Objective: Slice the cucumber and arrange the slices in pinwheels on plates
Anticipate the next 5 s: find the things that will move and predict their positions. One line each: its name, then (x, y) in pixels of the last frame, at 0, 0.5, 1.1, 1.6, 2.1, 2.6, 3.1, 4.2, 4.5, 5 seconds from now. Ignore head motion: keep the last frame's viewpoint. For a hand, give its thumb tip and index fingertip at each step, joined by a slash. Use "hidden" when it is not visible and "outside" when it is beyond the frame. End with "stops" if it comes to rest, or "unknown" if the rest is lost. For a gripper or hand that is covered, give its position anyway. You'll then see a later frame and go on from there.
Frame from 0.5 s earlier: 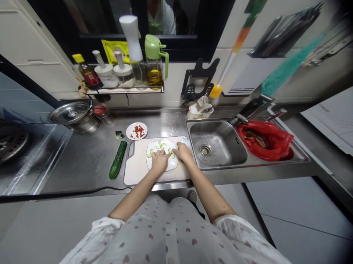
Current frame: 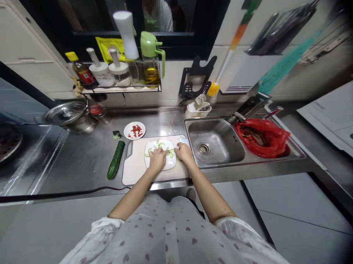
small red chili piece: hidden hidden hidden hidden hidden hidden hidden (142, 134) (147, 136) (152, 139)
left hand: (164, 155)/(168, 151) (149, 161)/(153, 158) (153, 167)/(159, 165) (141, 164)/(140, 157) (142, 165)/(136, 158) (141, 164)/(136, 158) (141, 164)/(137, 158) (140, 136)/(141, 139) (146, 138)/(147, 140) (151, 139)/(152, 141)
right hand: (175, 148)/(177, 144) (168, 163)/(163, 162) (163, 166)/(159, 165) (171, 151)/(167, 148) (154, 131)/(153, 131) (140, 127)/(139, 128) (140, 127)/(139, 128) (145, 135)/(144, 136) (150, 138)/(148, 138) (155, 139)/(153, 140)

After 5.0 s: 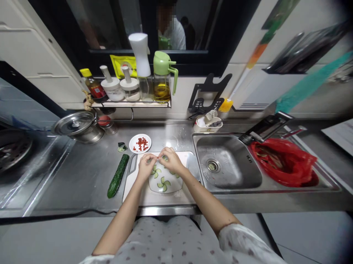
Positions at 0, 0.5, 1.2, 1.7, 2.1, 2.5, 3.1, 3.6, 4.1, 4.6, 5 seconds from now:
small red chili piece: (157, 158) (165, 161) stops
small red chili piece: hidden hidden hidden hidden hidden hidden hidden hidden hidden (139, 145) (153, 148)
left hand: (156, 157)/(157, 159) (159, 160)/(158, 160) (162, 161)/(162, 160) (163, 160)/(162, 159) (162, 161)/(162, 160) (160, 159)/(161, 157) (137, 145)/(136, 146) (139, 145)/(139, 145) (139, 145)/(139, 146) (139, 146)/(139, 146) (154, 147)/(151, 146)
right hand: (160, 157)/(159, 158) (167, 161)/(166, 162) (166, 161)/(166, 162) (166, 160)/(166, 161) (166, 160)/(166, 161) (168, 158)/(168, 159) (174, 166)/(172, 167) stops

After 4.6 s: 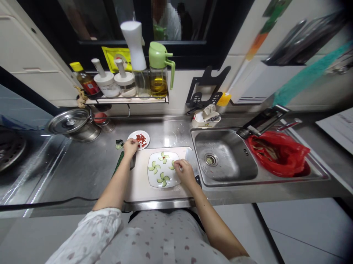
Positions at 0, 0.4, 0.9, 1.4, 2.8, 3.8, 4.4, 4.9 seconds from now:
small red chili piece: (138, 142) (151, 145) (165, 155) (170, 162) (174, 166) stops
left hand: (137, 143)/(137, 143) (153, 144)/(150, 143) (166, 159)/(162, 152) (168, 159)/(166, 154) (172, 165)/(171, 163) (171, 164)/(171, 162) (147, 148)/(146, 147) (136, 143)/(136, 143)
right hand: (177, 164)/(174, 166) (175, 162)/(173, 164) (169, 156)/(165, 154) (173, 162)/(171, 163) (176, 166)/(175, 166) (178, 163)/(178, 164) (177, 175)/(175, 176) (176, 175)/(174, 175)

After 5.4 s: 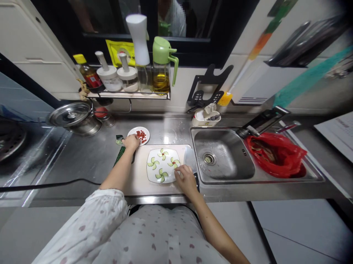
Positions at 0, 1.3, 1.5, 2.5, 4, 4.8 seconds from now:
left hand: (138, 138)/(138, 139) (165, 170)/(161, 168) (165, 173)/(161, 170) (158, 174)/(159, 172) (149, 151)/(148, 150) (138, 138)/(138, 139)
right hand: (177, 171)/(174, 171) (165, 168)/(164, 169) (165, 170)/(164, 171) (163, 174)/(163, 176) (168, 171)/(167, 174) (174, 171)/(172, 174)

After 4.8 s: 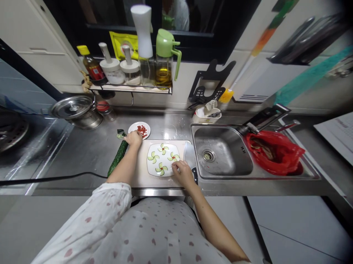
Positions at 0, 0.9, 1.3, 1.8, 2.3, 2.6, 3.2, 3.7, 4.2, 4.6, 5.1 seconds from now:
small red chili piece: hidden (143, 136) (154, 154) (154, 156) (154, 155) (150, 154) (152, 156) stops
left hand: (139, 133)/(140, 134) (146, 136)/(147, 136) (154, 154)/(154, 155) (153, 156)/(153, 157) (153, 155)/(153, 154) (150, 154)/(150, 152) (152, 156)/(151, 155) (152, 156)/(152, 156) (152, 156)/(152, 154) (150, 154)/(151, 153) (140, 156)/(139, 154)
right hand: (174, 165)/(172, 168) (175, 165)/(173, 167) (165, 158)/(163, 158) (157, 156)/(156, 157) (156, 155)/(155, 157) (157, 154)/(157, 156) (155, 155)/(155, 157) (155, 156)/(155, 157) (155, 155)/(155, 157) (157, 154)/(156, 156) (187, 164)/(184, 163)

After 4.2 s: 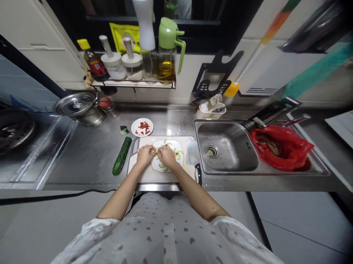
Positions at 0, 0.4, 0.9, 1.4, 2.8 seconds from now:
left hand: (155, 152)/(155, 151) (154, 151)/(154, 150) (143, 153)/(143, 150) (148, 157)/(147, 155) (153, 162)/(148, 156)
right hand: (159, 151)/(159, 153) (160, 151)/(159, 152) (191, 160)/(188, 159) (182, 166)/(183, 160) (183, 164)/(185, 158)

